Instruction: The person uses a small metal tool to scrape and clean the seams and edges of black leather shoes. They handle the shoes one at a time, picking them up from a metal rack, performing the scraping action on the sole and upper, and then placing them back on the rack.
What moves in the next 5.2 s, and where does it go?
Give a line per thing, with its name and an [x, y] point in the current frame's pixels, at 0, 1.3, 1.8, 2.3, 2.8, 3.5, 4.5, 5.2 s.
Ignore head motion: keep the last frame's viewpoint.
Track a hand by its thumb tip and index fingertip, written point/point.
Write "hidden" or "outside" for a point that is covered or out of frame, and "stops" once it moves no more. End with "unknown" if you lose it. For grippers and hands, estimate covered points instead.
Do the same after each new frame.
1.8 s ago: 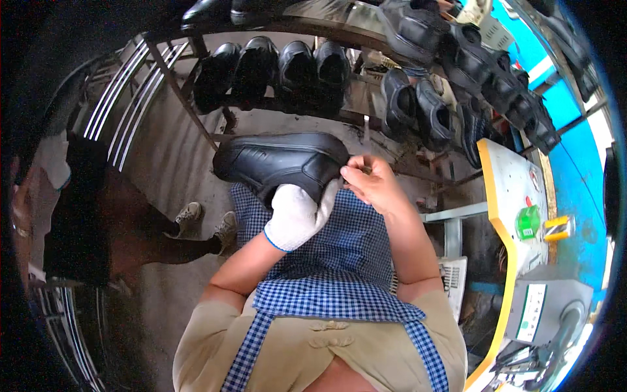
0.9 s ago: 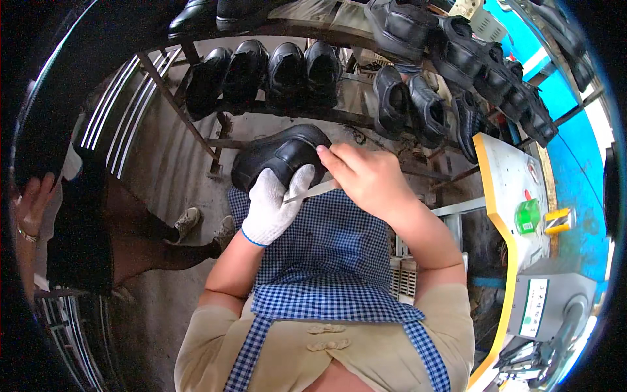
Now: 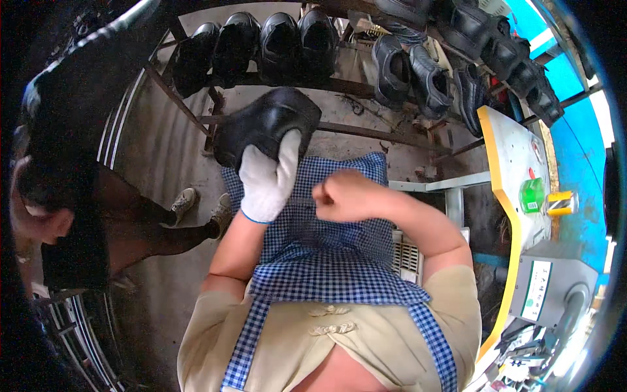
small metal scraping knife: [313, 205] hidden hidden [339, 166] [347, 171] [381, 168] hidden hidden
black leather shoe: [266, 125] [329, 174] [328, 170] [315, 200] [309, 197] [301, 193] [320, 152] [459, 153]
left hand: [293, 138]/[291, 128] [295, 153]/[274, 108] [311, 156]/[287, 113] [327, 186]/[314, 136] unknown
right hand: [325, 204]/[329, 198] [399, 193]/[365, 188] [380, 192]/[357, 190] [365, 184]/[352, 164] [376, 190]/[358, 173] [374, 177]/[374, 147] [369, 184]/[365, 178] [441, 187]/[447, 188]

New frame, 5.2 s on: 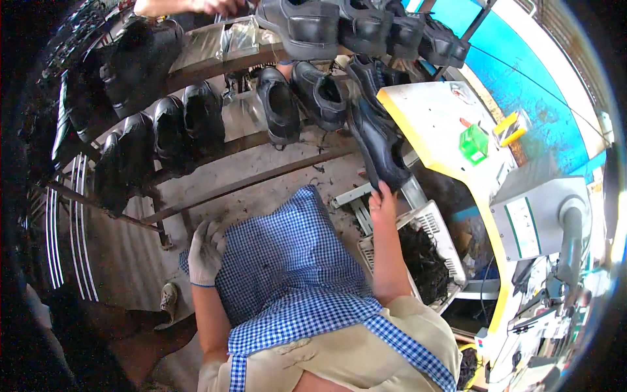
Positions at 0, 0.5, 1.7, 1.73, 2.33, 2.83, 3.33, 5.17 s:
small metal scraping knife: hidden hidden hidden hidden hidden [261, 252] [260, 256] [311, 202]
black leather shoe: [378, 145] [348, 89] stops
black leather shoe: [318, 95] [318, 95] [281, 243] [276, 239] [256, 238] [228, 233] [224, 233] [232, 235]
left hand: [197, 231]/[206, 222] [196, 238]/[204, 227] [286, 252]/[276, 244] [276, 247]/[268, 242] [242, 244]/[254, 227] [251, 242]/[246, 224] [252, 240]/[246, 225] [167, 240]/[173, 222]
right hand: [379, 183]/[387, 179] [350, 129]/[354, 130] [292, 238]/[298, 213] [289, 235]/[293, 202] [273, 245]/[263, 212] [271, 231]/[261, 220] [272, 227]/[257, 222] [303, 229]/[289, 223]

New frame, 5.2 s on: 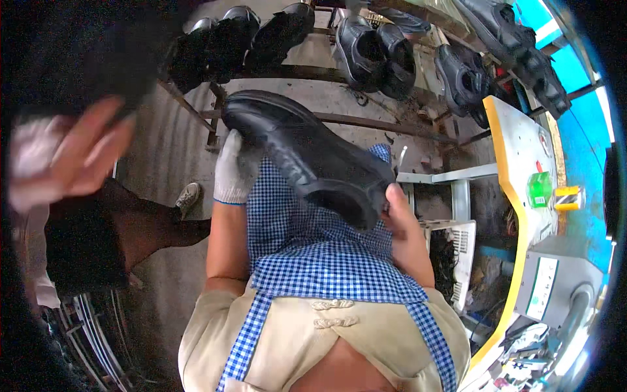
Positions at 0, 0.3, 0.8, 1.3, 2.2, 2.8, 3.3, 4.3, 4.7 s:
small metal scraping knife: [401, 162] [391, 161] [371, 159] [341, 157] [350, 182] [371, 189] [415, 145] [372, 171] [351, 184]
black leather shoe: [309, 157] [315, 162] [298, 176] [307, 201] [318, 209] [286, 144] [332, 137] [350, 119] [298, 147]
left hand: [236, 132]/[249, 118] [277, 156]/[252, 124] [299, 163]/[286, 120] [317, 180]/[311, 133] [341, 194]/[343, 155] [222, 108]/[238, 98] [249, 125]/[264, 118] [320, 175]/[301, 140] [311, 163]/[311, 148]
right hand: [385, 182]/[365, 172] [378, 173]/[354, 172] [367, 167]/[362, 153] [368, 177]/[351, 155] [374, 184]/[375, 173] [350, 210]/[361, 160] [397, 160]/[393, 153] [343, 168]/[367, 138] [343, 191]/[353, 151]

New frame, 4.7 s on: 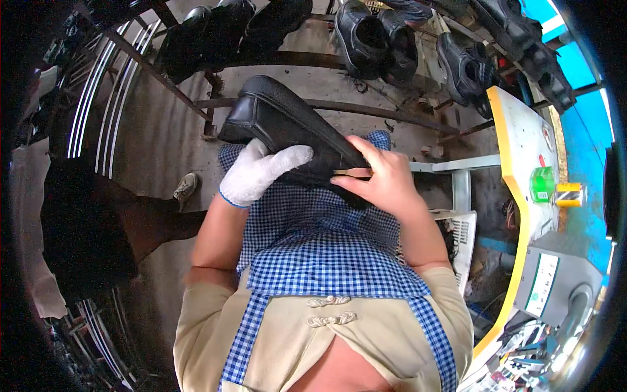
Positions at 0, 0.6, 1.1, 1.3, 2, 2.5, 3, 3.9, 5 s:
small metal scraping knife: [348, 172] [329, 189] [340, 176] [355, 166] [324, 185] [345, 174] [343, 174] [339, 174] hidden
black leather shoe: [292, 135] [290, 133] [290, 135] [295, 136] [294, 135] [296, 138] [295, 138] [293, 141] [325, 145]
left hand: [305, 152]/[305, 136] [323, 168]/[328, 153] [321, 177]/[331, 160] [323, 176]/[328, 158] [322, 187]/[320, 170] [327, 178]/[330, 164] [324, 174]/[325, 162] [321, 178]/[324, 167] [306, 146]/[305, 135]
right hand: [340, 180]/[350, 139] [358, 164]/[351, 156] [347, 163]/[356, 157] [359, 157]/[365, 152] [357, 169]/[355, 161] [354, 167]/[362, 159] [351, 164]/[354, 157] [346, 166]/[355, 158] [365, 202]/[382, 171]

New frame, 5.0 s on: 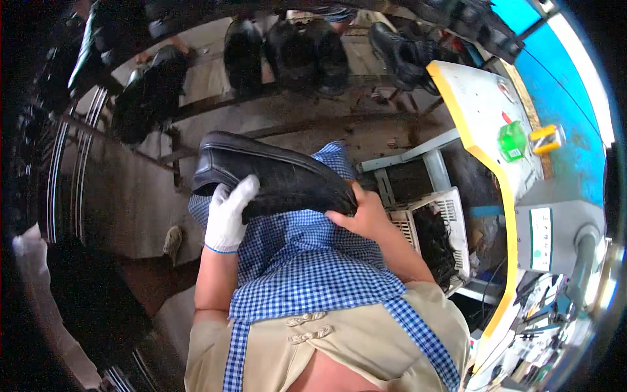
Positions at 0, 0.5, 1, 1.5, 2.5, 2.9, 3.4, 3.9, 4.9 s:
small metal scraping knife: hidden hidden [377, 104] hidden hidden [277, 211] [330, 163] [256, 151] [265, 137]
black leather shoe: [274, 176] [389, 102] [365, 57] stops
black leather shoe: [328, 57] [328, 57] [328, 57] [332, 84] [259, 181] [252, 180] [259, 172] [215, 162] [222, 171]
left hand: [253, 184]/[254, 172] [268, 213]/[275, 197] [274, 211]/[279, 200] [286, 213]/[288, 202] [235, 183]/[258, 163] [272, 189]/[273, 167] [268, 182]/[272, 162] [248, 171]/[244, 154] [265, 179]/[257, 158]
right hand: [331, 217]/[341, 182] [396, 157]/[386, 159] [357, 98]/[353, 100] [336, 114]/[350, 105] [286, 187]/[283, 152] [304, 180]/[282, 169] [303, 162]/[304, 147] [283, 180]/[266, 158] [253, 155]/[276, 148]

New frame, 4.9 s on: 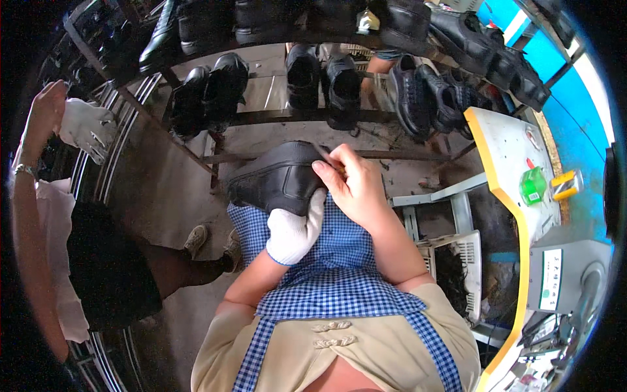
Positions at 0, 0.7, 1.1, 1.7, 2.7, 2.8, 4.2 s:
small metal scraping knife: [325, 156] [358, 181] [385, 128] [385, 183] hidden hidden [330, 239]
black leather shoe: [279, 178] [306, 182] [327, 174] [326, 162] [309, 200] [310, 199] [307, 244]
left hand: [316, 193]/[313, 173] [301, 189]/[311, 175] [260, 158]/[265, 145] [249, 181]/[266, 173] [270, 197]/[252, 161] [278, 196]/[256, 160] [335, 240]/[332, 203]
right hand: [313, 169]/[332, 167] [338, 199]/[344, 154] [354, 179]/[363, 139] [391, 152]/[380, 156] [363, 218]/[366, 199] [360, 221]/[362, 201] [352, 226]/[348, 213]

